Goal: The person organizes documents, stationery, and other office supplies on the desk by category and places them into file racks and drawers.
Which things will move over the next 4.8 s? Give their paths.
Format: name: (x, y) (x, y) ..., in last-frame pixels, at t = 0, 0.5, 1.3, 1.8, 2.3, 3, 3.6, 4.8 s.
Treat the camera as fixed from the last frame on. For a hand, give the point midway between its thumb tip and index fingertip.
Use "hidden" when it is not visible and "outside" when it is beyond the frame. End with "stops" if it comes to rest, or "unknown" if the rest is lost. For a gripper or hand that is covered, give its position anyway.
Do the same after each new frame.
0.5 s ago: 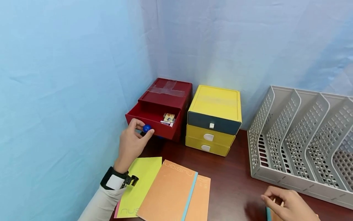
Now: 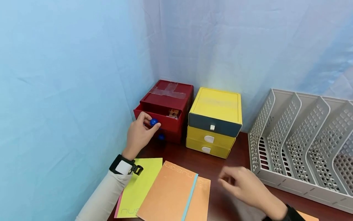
orange notebook with blue spine: (168, 193) (168, 193) (168, 193) (168, 193) (168, 193) (171, 196) (170, 194) (190, 180)
left hand: (157, 123) (154, 118) (159, 113) (163, 143) (196, 175) (178, 171) (176, 166) (184, 167)
right hand: (219, 180) (170, 130) (174, 127) (223, 165) (274, 197) (237, 189) (200, 176) (208, 171)

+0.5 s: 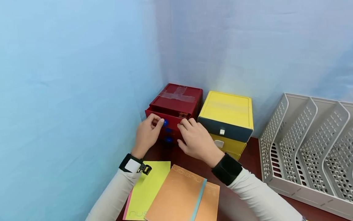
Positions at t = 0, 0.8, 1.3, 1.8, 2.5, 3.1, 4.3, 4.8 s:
orange notebook with blue spine: (176, 196) (176, 196) (176, 196) (176, 196) (179, 200) (178, 198) (200, 184) (234, 165)
left hand: (163, 120) (168, 116) (172, 146) (205, 179) (187, 175) (184, 170) (192, 171) (221, 154)
right hand: (179, 134) (183, 130) (233, 170) (288, 206) (247, 196) (209, 181) (218, 176) (248, 171)

